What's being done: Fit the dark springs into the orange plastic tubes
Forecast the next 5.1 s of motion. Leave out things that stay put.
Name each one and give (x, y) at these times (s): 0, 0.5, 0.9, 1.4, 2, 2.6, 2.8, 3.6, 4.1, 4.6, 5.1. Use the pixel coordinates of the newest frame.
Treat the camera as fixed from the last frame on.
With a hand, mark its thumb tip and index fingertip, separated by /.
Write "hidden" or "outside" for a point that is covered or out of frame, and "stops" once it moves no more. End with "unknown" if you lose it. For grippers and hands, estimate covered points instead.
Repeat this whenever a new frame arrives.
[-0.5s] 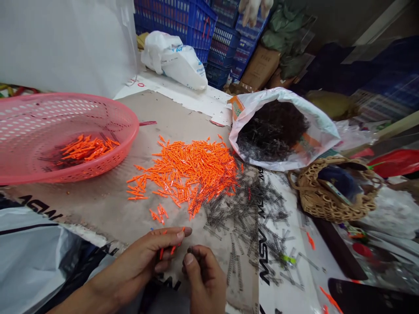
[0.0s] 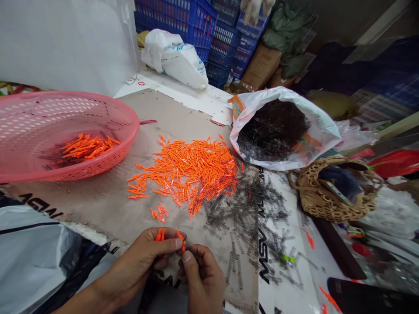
bunch of orange plastic tubes: (164, 235) (163, 241) (166, 239) (162, 239) (162, 241) (135, 221) (149, 221) (165, 235) (165, 237) (166, 241) (162, 241)
left hand: (186, 243)/(183, 251) (187, 243)/(185, 252) (186, 244)/(185, 254) (182, 244)/(179, 253) (182, 246)/(178, 256) (150, 220)/(152, 222) (152, 218)/(158, 218) (184, 243)/(183, 248) (182, 240)/(181, 250) (182, 242)/(180, 255) (169, 231)/(167, 243)
right hand: (188, 252)/(183, 254) (188, 254)/(183, 256) (191, 253)/(180, 265) (185, 255)/(180, 264) (187, 255)/(176, 273) (199, 241)/(199, 236) (198, 244)/(194, 237) (188, 248)/(184, 245) (186, 251)/(181, 250) (188, 252)/(180, 251) (187, 254)/(181, 245)

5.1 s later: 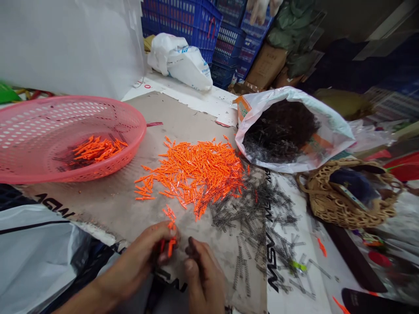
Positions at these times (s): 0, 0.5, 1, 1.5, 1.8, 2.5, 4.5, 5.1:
orange plastic tube: hidden hidden hidden (186, 237) (187, 246) (188, 246) (167, 216) (168, 236)
orange plastic tube: hidden hidden hidden hidden hidden hidden (181, 217) (187, 251)
left hand: (175, 232)/(174, 245) (101, 141)/(96, 139) (170, 214)/(172, 216) (193, 244)/(186, 233) (194, 252)/(190, 239) (193, 243)/(190, 249) (182, 219)/(186, 222) (192, 244)/(189, 244)

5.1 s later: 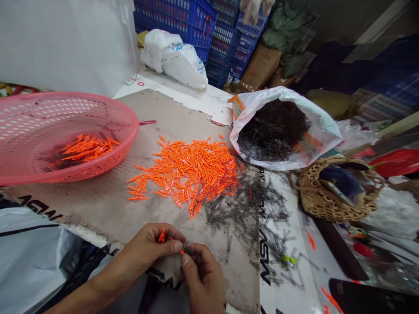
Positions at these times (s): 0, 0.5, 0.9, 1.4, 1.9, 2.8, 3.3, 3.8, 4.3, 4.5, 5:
orange plastic tube: (162, 236) (159, 236) (160, 238) (161, 240) (161, 240) (157, 228) (155, 223) (162, 237) (162, 238) (156, 242) (154, 238)
orange plastic tube: (181, 251) (180, 243) (182, 241) (184, 242) (183, 242) (169, 227) (162, 219) (171, 233) (170, 236) (163, 239) (160, 233)
orange plastic tube: hidden hidden hidden hidden hidden hidden (175, 222) (185, 250) (179, 251) (180, 248) (181, 238)
left hand: (186, 244)/(183, 244) (184, 238)/(180, 252) (186, 239)/(181, 252) (187, 243)/(185, 253) (185, 242)/(183, 255) (161, 195)/(163, 196) (180, 225)/(178, 225) (191, 243)/(188, 255) (185, 246)/(185, 251) (183, 250)/(187, 249) (182, 236)/(181, 249)

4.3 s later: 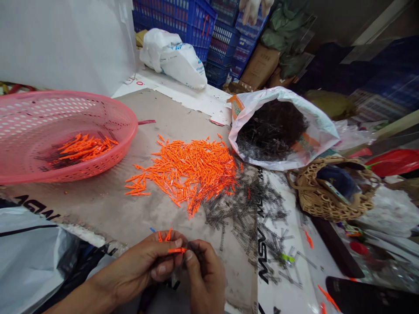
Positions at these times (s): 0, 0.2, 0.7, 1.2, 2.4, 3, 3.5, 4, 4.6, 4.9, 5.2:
orange plastic tube: (160, 237) (154, 242) (152, 238) (151, 241) (155, 239) (35, 134) hidden hidden hidden hidden hidden
orange plastic tube: (168, 235) (161, 238) (159, 232) (158, 235) (162, 233) (40, 130) hidden hidden hidden hidden hidden
orange plastic tube: (177, 250) (178, 247) (179, 238) (179, 238) (177, 244) hidden hidden hidden hidden hidden hidden
left hand: (183, 245)/(183, 250) (181, 249)/(185, 248) (180, 235)/(179, 248) (181, 238)/(180, 247) (178, 238)/(175, 250) (84, 144)/(74, 164) (156, 210)/(163, 190) (187, 263)/(203, 235) (176, 249)/(188, 222) (184, 246)/(191, 246) (195, 254)/(192, 262)
right hand: (191, 250)/(186, 248) (190, 249)/(186, 248) (190, 254)/(184, 254) (189, 254)/(181, 255) (201, 249)/(194, 246) (216, 244)/(218, 241) (214, 246)/(215, 240) (216, 253)/(213, 244) (199, 257)/(194, 257) (202, 259)/(196, 265) (196, 260)/(188, 265)

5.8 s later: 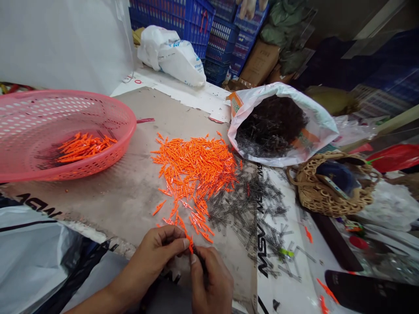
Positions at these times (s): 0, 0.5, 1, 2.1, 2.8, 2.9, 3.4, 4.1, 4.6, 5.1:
orange plastic tube: (190, 243) (190, 244) (189, 245) hidden (176, 224) (177, 228) (180, 231) (181, 235) (193, 240) (186, 231)
dark metal spring: hidden hidden hidden hidden hidden hidden hidden (227, 242) (213, 244) (203, 249)
left hand: (192, 241)/(188, 252) (192, 245)/(189, 254) (191, 245)/(188, 255) (198, 234)/(203, 240) (192, 234)/(190, 238) (194, 238)/(191, 241) (195, 242)/(195, 242) (197, 246)/(196, 247) (201, 245)/(210, 253) (195, 239)/(202, 244)
right hand: (196, 258)/(188, 254) (197, 258)/(189, 254) (195, 256)/(188, 256) (231, 235)/(227, 239) (235, 246)/(233, 246) (239, 238)/(236, 238) (229, 236)/(221, 232) (230, 249)/(224, 240) (222, 253)/(213, 249) (229, 246)/(224, 241)

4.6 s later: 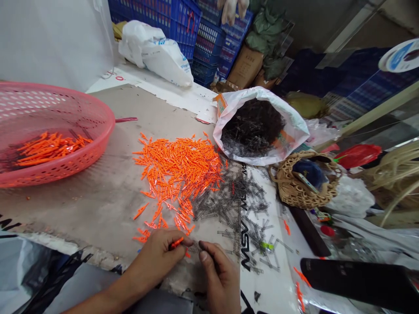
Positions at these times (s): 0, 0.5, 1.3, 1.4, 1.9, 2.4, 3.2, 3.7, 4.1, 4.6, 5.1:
orange plastic tube: (177, 243) (170, 234) (161, 236) (161, 238) (157, 239) (158, 239) (158, 240) (157, 245) (156, 242) (156, 246) (156, 240)
orange plastic tube: hidden hidden (177, 249) (176, 249) (176, 250) (177, 249) (175, 251) (173, 250) (173, 253) (174, 253) (171, 257)
dark metal spring: (197, 245) (186, 251) hidden hidden hidden hidden hidden hidden hidden hidden hidden
left hand: (185, 247)/(194, 255) (178, 241)/(185, 247) (181, 245)/(176, 249) (180, 243)/(173, 256) (177, 241)/(167, 255) (180, 242)/(169, 258) (176, 244)/(175, 256) (176, 249)/(171, 263) (175, 250)/(170, 262) (176, 253)/(175, 267) (172, 252)/(169, 264)
right hand: (205, 253)/(197, 250) (213, 246)/(208, 241) (181, 256)/(177, 258) (183, 254)/(178, 257) (184, 257)/(180, 257) (186, 257)/(181, 255) (182, 253)/(172, 260) (177, 261)/(170, 261) (176, 260)/(171, 266) (178, 264)/(176, 275) (177, 262)/(173, 266)

